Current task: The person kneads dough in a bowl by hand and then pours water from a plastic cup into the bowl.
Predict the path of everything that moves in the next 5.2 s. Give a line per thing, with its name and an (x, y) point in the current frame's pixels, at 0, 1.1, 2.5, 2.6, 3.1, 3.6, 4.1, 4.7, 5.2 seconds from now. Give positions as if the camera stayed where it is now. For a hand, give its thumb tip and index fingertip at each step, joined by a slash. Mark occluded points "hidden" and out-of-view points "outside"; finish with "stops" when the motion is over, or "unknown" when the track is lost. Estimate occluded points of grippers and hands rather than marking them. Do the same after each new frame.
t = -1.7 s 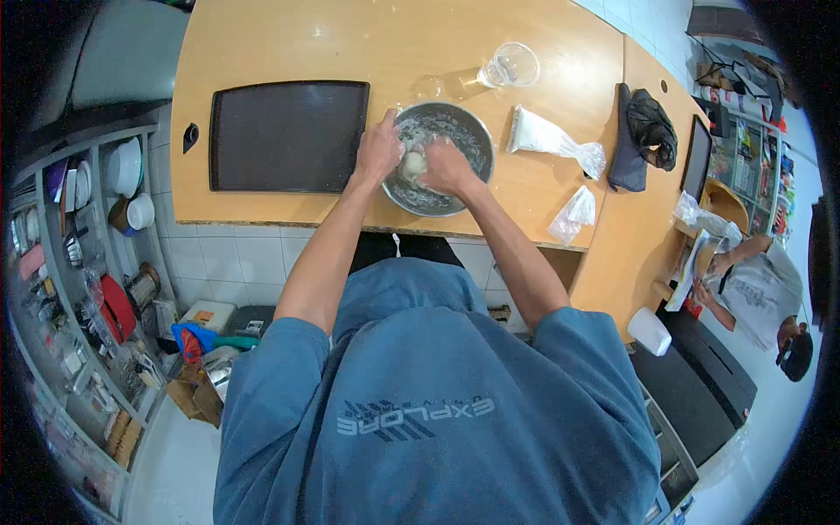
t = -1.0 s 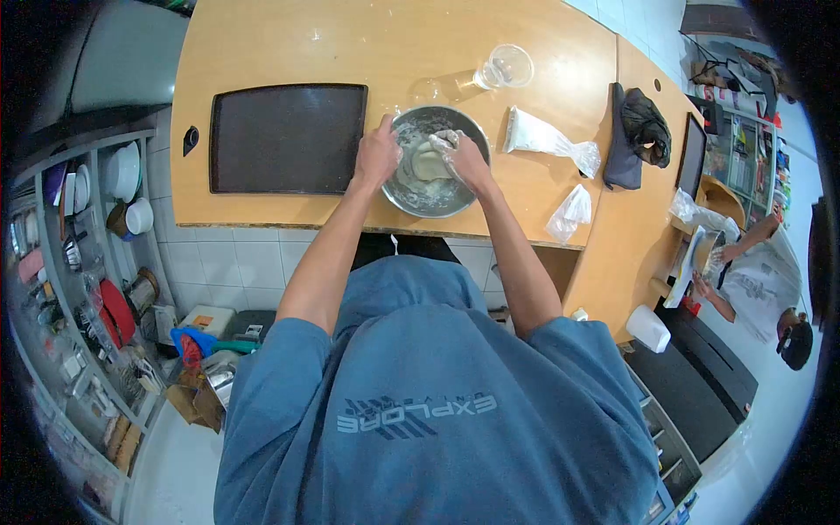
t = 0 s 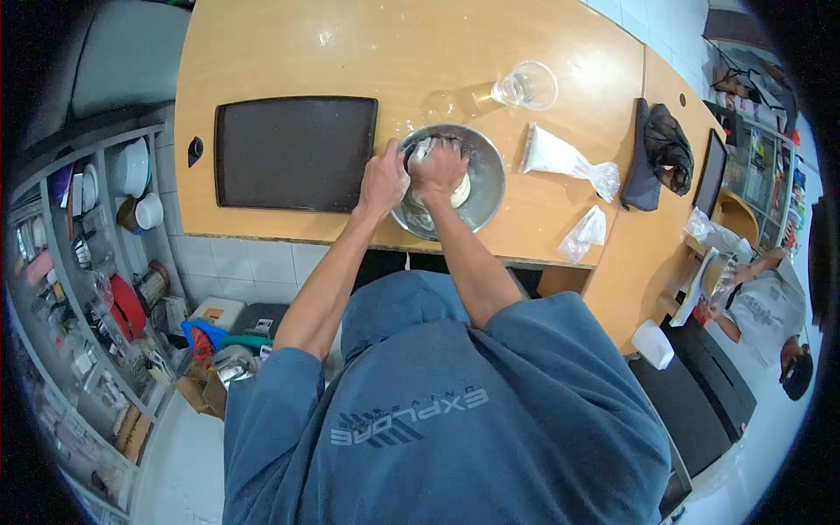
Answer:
ball of white dough: (446, 188) (433, 185) (428, 189) (429, 195) (442, 190) (432, 199) (438, 218) (430, 202) (442, 210)
steel mixing bowl: (448, 182) (450, 187) (447, 192) (448, 195) (447, 193) (448, 199) stops
left hand: (403, 155)/(397, 150) (408, 161)/(403, 147) (404, 165)/(397, 160) (405, 166)/(399, 160) (408, 164)/(401, 152) (409, 168)/(403, 159) (410, 169)/(404, 162) (407, 172)/(404, 160) (414, 170)/(410, 158)
right hand: (416, 154)/(433, 145) (439, 197)/(448, 168) (431, 185)/(442, 168) (433, 198)/(444, 168) (443, 209)/(462, 172) (430, 198)/(439, 183) (418, 207)/(428, 196) (419, 176)/(430, 169) (449, 215)/(460, 180)

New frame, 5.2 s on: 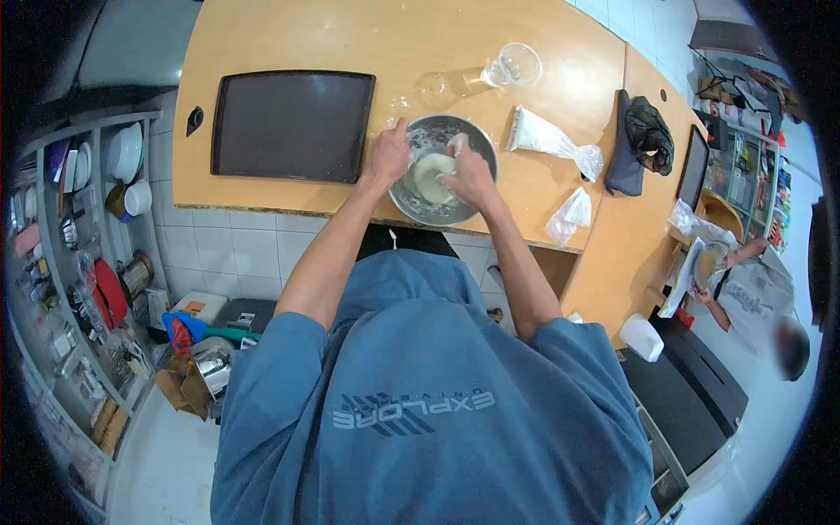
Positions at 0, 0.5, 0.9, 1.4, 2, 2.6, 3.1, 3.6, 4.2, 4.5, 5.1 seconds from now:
ball of white dough: (433, 177) (427, 155) (423, 185) (430, 182) (423, 168) (422, 183) (442, 157) (431, 189) (429, 178) (428, 172) (430, 157)
right hand: (439, 181)/(451, 150) (427, 149)/(436, 142) (420, 179)/(433, 181) (419, 165)/(430, 169) (420, 162)/(433, 151) (424, 183)/(432, 155) (443, 166)/(454, 139) (416, 180)/(426, 169) (413, 157)/(423, 153) (415, 140)/(428, 138) (435, 175)/(449, 141)

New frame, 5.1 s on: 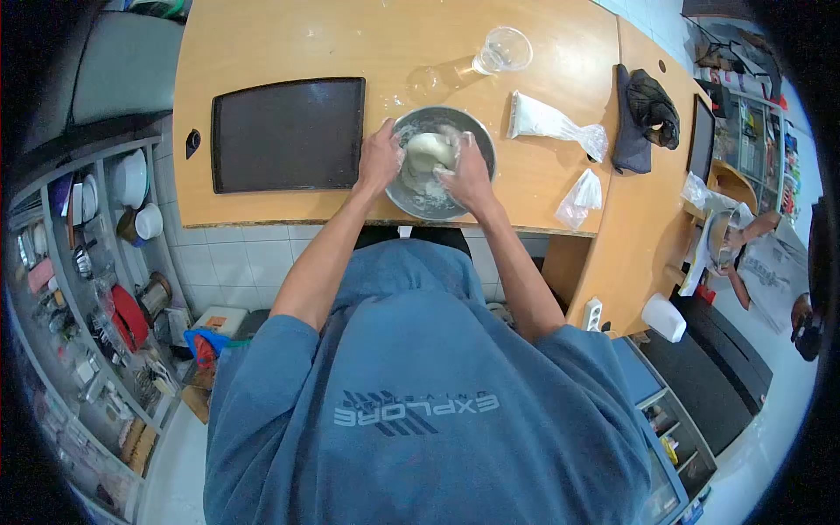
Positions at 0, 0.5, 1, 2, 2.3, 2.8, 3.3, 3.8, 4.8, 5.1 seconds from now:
ball of white dough: (428, 154) (445, 171) (438, 184) (433, 170) (417, 173) (425, 164) (426, 159) (423, 187) (424, 168) (422, 174)
left hand: (398, 137)/(397, 127) (394, 144)/(393, 133) (400, 142)/(401, 134) (397, 139)/(394, 133) (390, 136)/(387, 128) (397, 143)/(393, 135) (400, 142)/(396, 138) (399, 145)/(397, 138) (396, 144)/(393, 137) (400, 155)/(398, 144)
right hand: (434, 171)/(445, 136) (417, 170)/(429, 145) (420, 164)/(434, 164) (406, 146)/(416, 143) (424, 188)/(420, 152) (430, 176)/(435, 144) (427, 170)/(436, 143) (421, 183)/(433, 183) (421, 164)/(430, 153) (419, 190)/(432, 162)

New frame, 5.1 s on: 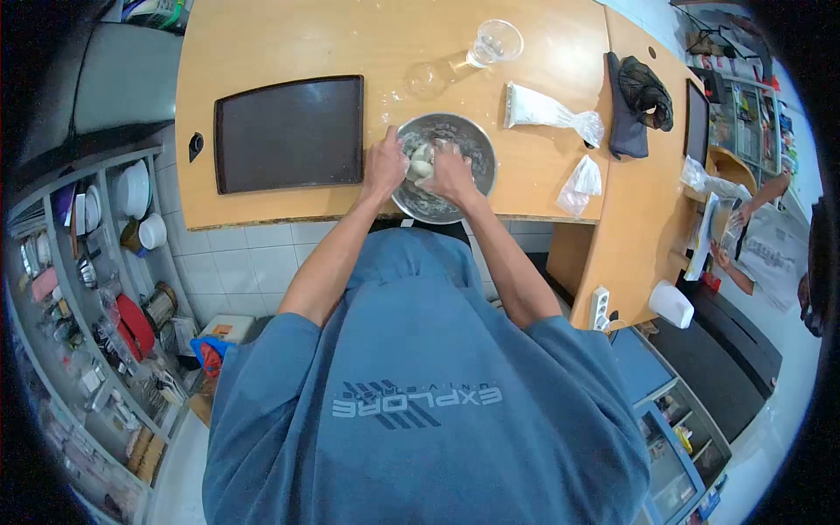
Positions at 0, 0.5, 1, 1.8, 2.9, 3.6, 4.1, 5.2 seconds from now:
ball of white dough: (423, 165) (433, 153) (424, 176) (426, 153) (424, 165) (431, 146) (426, 148) (429, 175)
right hand: (421, 181)/(432, 153) (448, 156)/(449, 128) (437, 180)/(441, 162) (414, 147)/(421, 136) (425, 147)/(431, 143) (429, 163)/(445, 140) (422, 165)/(428, 129) (415, 166)/(421, 160)

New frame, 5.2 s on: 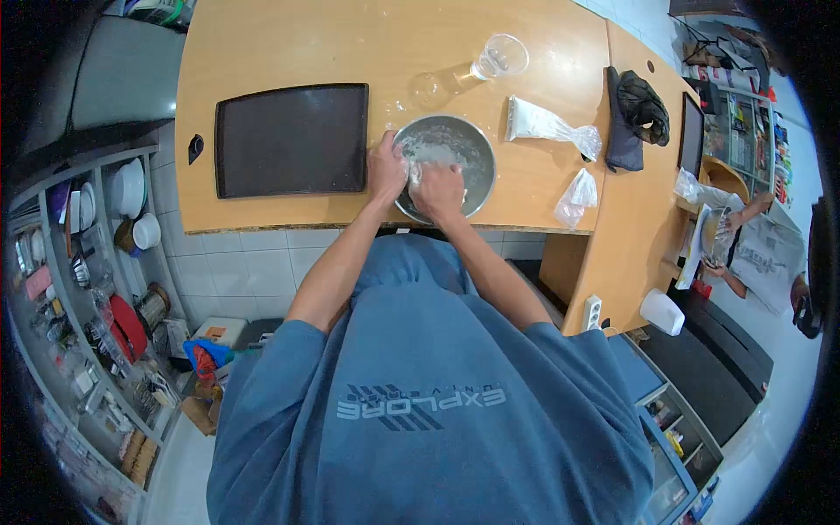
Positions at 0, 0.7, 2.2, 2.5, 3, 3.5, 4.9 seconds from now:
ball of white dough: (430, 186) (433, 173) (424, 171) (426, 174) (425, 162) (426, 174) (434, 178)
right hand: (418, 177)/(423, 171) (418, 155)/(426, 145) (425, 169)/(430, 161) (421, 162)/(430, 162) (419, 148)/(433, 141) (428, 169)/(438, 153) (413, 166)/(421, 159)

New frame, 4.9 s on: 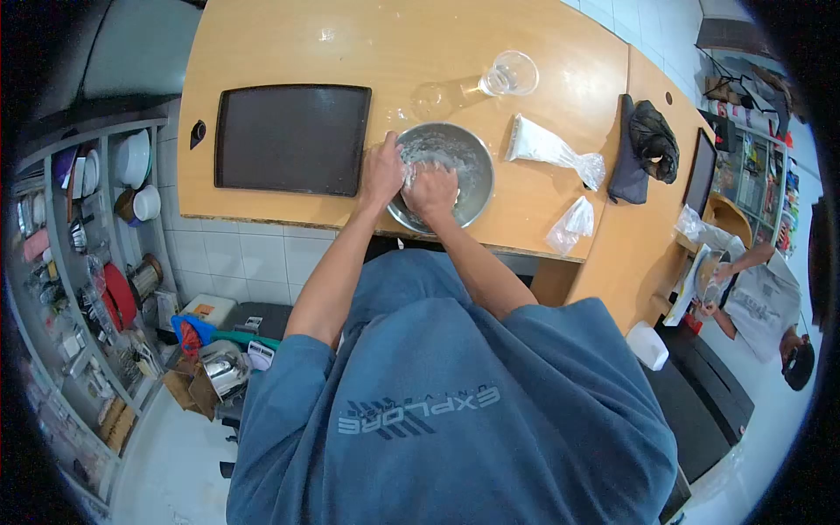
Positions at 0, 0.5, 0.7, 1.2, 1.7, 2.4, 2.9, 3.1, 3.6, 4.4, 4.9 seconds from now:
ball of white dough: (427, 192) (420, 184) (424, 178) (427, 181) (430, 177) (425, 176) (425, 174) (426, 181) (431, 180) (419, 177) (433, 172)
right hand: (408, 177)/(416, 171) (409, 162)/(417, 150) (427, 181)/(433, 152) (430, 194)/(436, 157) (427, 170)/(439, 160) (416, 154)/(432, 140) (427, 182)/(433, 148) (425, 182)/(431, 160) (412, 168)/(419, 160) (423, 184)/(432, 150) (428, 183)/(438, 153)

